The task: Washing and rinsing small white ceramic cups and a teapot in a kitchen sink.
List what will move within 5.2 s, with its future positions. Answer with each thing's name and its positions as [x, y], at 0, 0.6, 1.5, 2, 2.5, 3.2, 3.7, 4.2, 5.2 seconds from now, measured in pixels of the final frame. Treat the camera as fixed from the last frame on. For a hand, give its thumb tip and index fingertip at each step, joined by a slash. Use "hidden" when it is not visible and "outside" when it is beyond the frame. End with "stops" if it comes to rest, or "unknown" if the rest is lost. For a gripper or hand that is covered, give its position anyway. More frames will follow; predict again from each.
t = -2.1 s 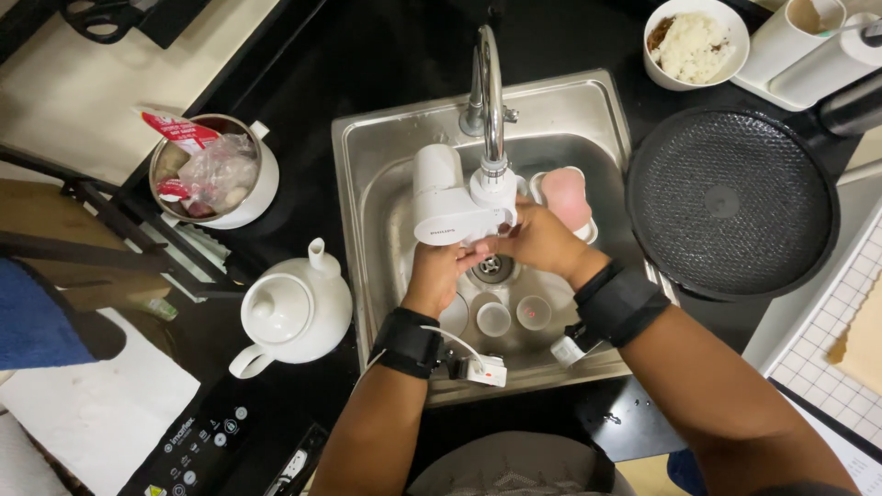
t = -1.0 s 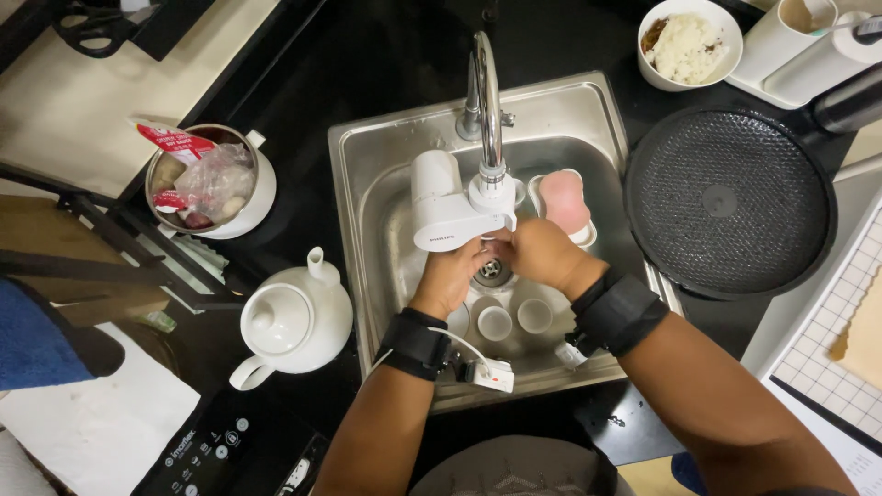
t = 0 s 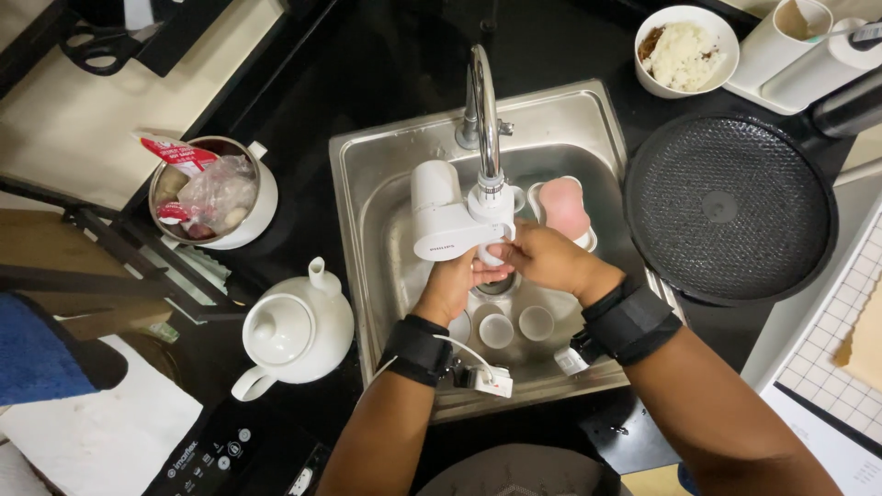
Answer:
small white ceramic cup: [491, 254] [496, 260] [519, 320] [534, 296] [554, 293] [559, 315] [561, 317] hidden hidden
small white ceramic cup with handle: hidden hidden [488, 244] [488, 244] [488, 244] [488, 244] [488, 244] [484, 256] [476, 278]
left hand: [475, 233]/[496, 232] [478, 244]/[496, 241] [529, 325]/[517, 308] [520, 310]/[500, 289] [479, 293]/[464, 281] [481, 288]/[469, 280] [488, 294]/[474, 285] [479, 285]/[470, 277] [469, 274]/[455, 265]
right hand: [495, 254]/[488, 239] [505, 238]/[495, 237] [548, 316]/[528, 295] [543, 279]/[534, 276] [539, 286]/[537, 284] [556, 300]/[561, 297] [547, 287]/[548, 283] [487, 261]/[497, 247] [474, 247]/[473, 250]

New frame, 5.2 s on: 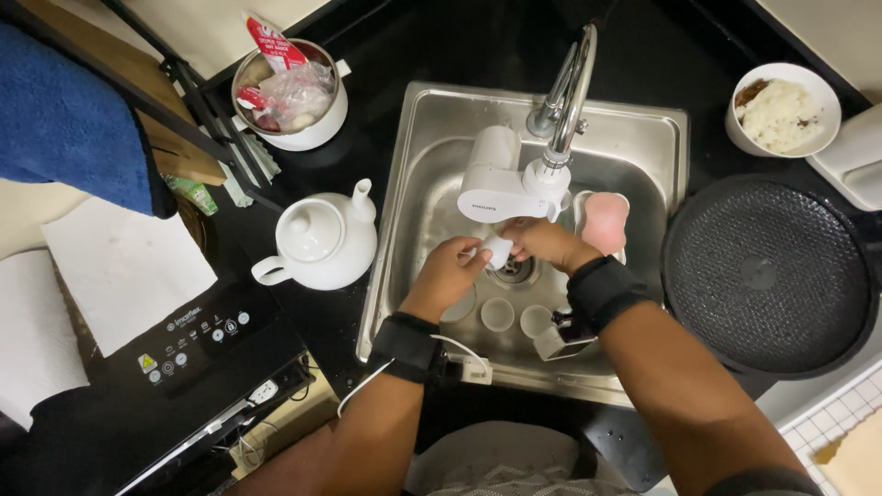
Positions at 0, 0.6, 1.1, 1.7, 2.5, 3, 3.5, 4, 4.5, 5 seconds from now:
small white ceramic cup with handle: [498, 251] [509, 246] [519, 249] [525, 242] [531, 230] [532, 222] [529, 223] [521, 229] [534, 226] [546, 229]
left hand: [489, 253]/[479, 242] [511, 258]/[493, 231] [517, 267]/[499, 218] [519, 273]/[498, 223] [519, 257]/[504, 204] [526, 248]/[503, 203] [523, 244]/[504, 208] [523, 252]/[504, 212] [540, 252]/[538, 217] [539, 240]/[537, 218]
right hand: [502, 233]/[500, 236] [511, 233]/[506, 217] [520, 222]/[523, 240] [524, 235]/[524, 229] [531, 216]/[522, 211] [534, 234]/[526, 216] [535, 224]/[529, 210] [532, 224]/[524, 225] [547, 218]/[531, 212] [548, 215]/[533, 210]

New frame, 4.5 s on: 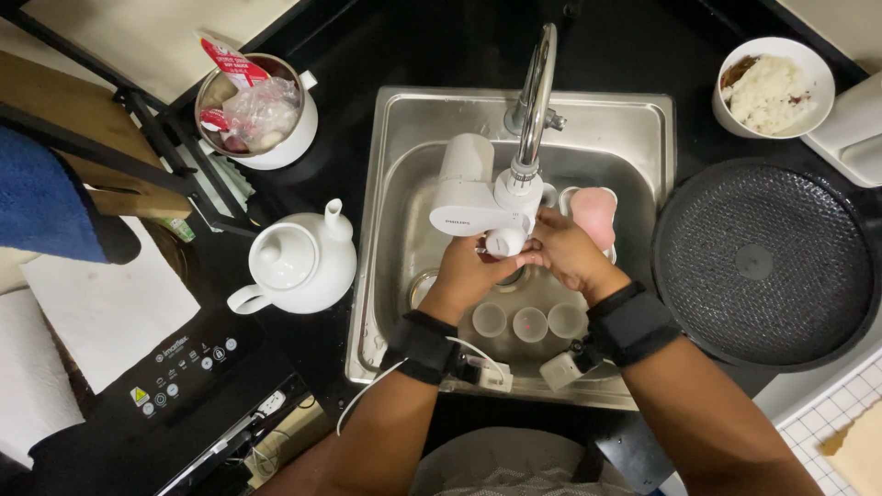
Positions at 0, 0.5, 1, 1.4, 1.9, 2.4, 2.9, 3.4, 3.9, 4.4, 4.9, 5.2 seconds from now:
small white ceramic cup with handle: [504, 242] [516, 245] [507, 249] [505, 246] [513, 232] [498, 256] [501, 244] [503, 245] [507, 263] [505, 259] [488, 251] [481, 253]
left hand: [522, 259]/[517, 224] [520, 247]/[517, 223] [496, 261]/[500, 236] [489, 246]/[487, 234] [494, 247]/[494, 245] [500, 268]/[504, 235] [507, 258]/[498, 220] [508, 256]/[502, 217] [508, 252]/[506, 224] [505, 245]/[511, 232] [509, 264]/[503, 234] [505, 262]/[496, 248]
right hand: [529, 221]/[513, 215] [529, 218]/[515, 213] [518, 238]/[516, 205] [502, 243]/[506, 205] [507, 253]/[511, 212] [498, 248]/[495, 202] [517, 252]/[512, 250] [520, 252]/[520, 248] [514, 244]/[514, 239] [510, 232]/[507, 234] [490, 233]/[490, 231] [481, 241]/[482, 222]

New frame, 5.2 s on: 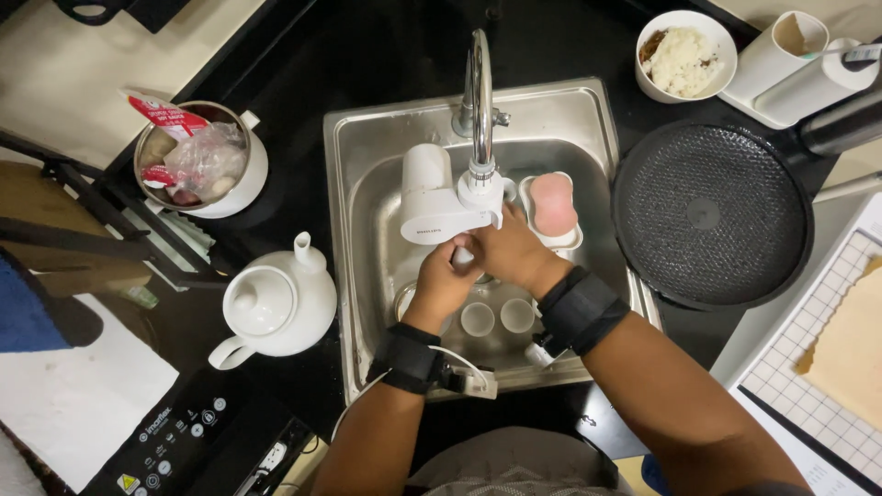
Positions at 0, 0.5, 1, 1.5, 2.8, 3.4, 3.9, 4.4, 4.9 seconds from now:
small white ceramic cup with handle: [463, 256] [464, 248] [460, 248] [470, 250] [489, 248] [510, 249] [509, 269] [514, 276] [513, 277]
left hand: [489, 261]/[477, 249] [486, 252]/[481, 227] [481, 252]/[473, 225] [467, 239]/[468, 220] [481, 236]/[479, 223] [477, 235]/[487, 227] [489, 263]/[493, 255] [509, 293]/[513, 281] [466, 292]/[459, 281]
right hand: [461, 244]/[459, 225] [470, 237]/[466, 231] [475, 245]/[466, 232] [484, 240]/[484, 242] [498, 230]/[502, 229] [518, 221]/[519, 216] [525, 254]/[529, 249] [512, 262]/[519, 258] [513, 276]/[498, 263]

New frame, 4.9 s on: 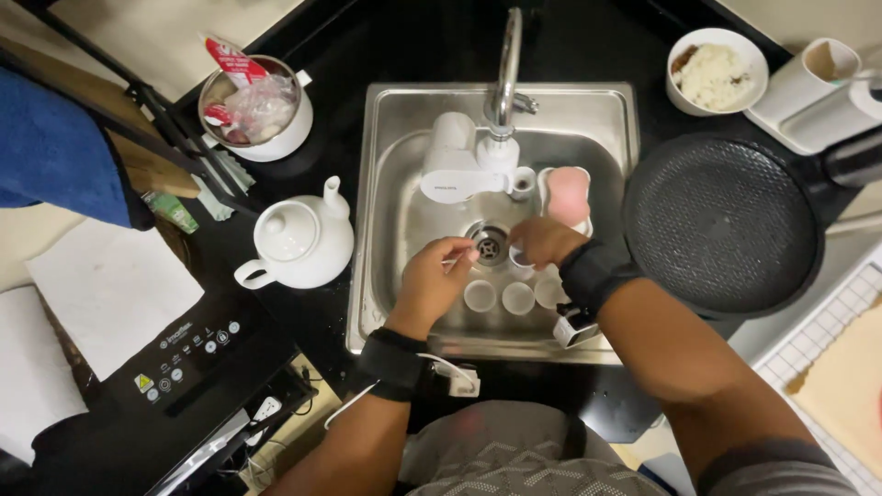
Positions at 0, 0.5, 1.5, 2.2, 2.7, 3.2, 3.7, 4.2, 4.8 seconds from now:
small white ceramic cup with handle: [521, 182] [521, 182] hidden hidden [461, 232] [457, 227] [460, 221] [469, 216] [476, 216]
left hand: [476, 254]/[471, 244] [406, 234]/[413, 235] [400, 238]/[402, 236] [395, 238]/[399, 236] [397, 235]/[401, 235] [393, 236]/[396, 234] [397, 240]/[399, 235] [409, 246]/[405, 241] [476, 220]/[476, 216]
right hand: [523, 259]/[510, 246] [527, 255]/[532, 254] [499, 220]/[516, 215] [498, 224]/[511, 220] [478, 225]/[482, 224] [481, 203]/[476, 208] [484, 220]/[473, 206] [505, 226]/[485, 208] [509, 232]/[488, 215]

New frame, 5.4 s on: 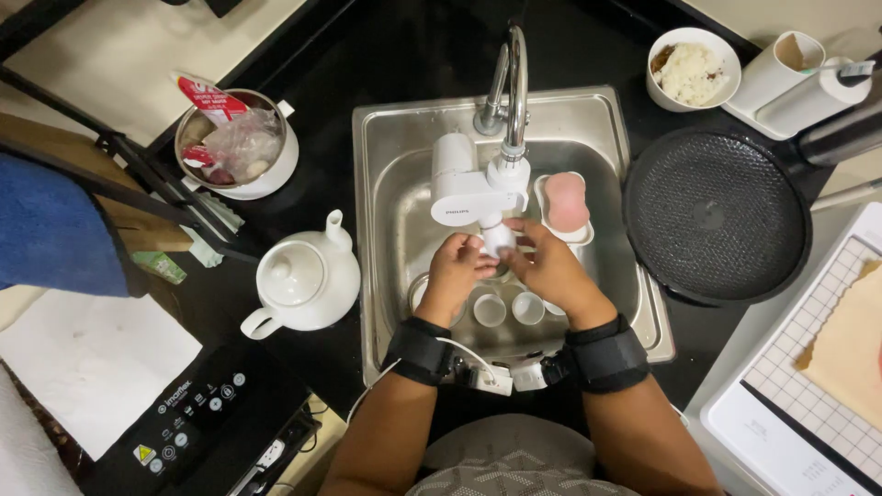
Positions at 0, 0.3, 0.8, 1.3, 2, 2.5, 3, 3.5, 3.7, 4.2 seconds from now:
left hand: [476, 240]/[484, 243] [482, 240]/[495, 249] [479, 239]/[483, 236] [486, 241]/[485, 230] [488, 239]/[483, 233] [486, 241]/[481, 233] [477, 238]/[480, 233] [475, 241]/[472, 227] [477, 242]/[473, 231] [473, 244]/[473, 235]
right hand: [503, 254]/[505, 223] [498, 257]/[506, 213] [491, 241]/[513, 220] [495, 231]/[495, 218] [499, 246]/[504, 204] [494, 242]/[499, 205] [489, 253]/[487, 227] [499, 253]/[511, 226] [504, 262]/[515, 230] [508, 257]/[515, 227]

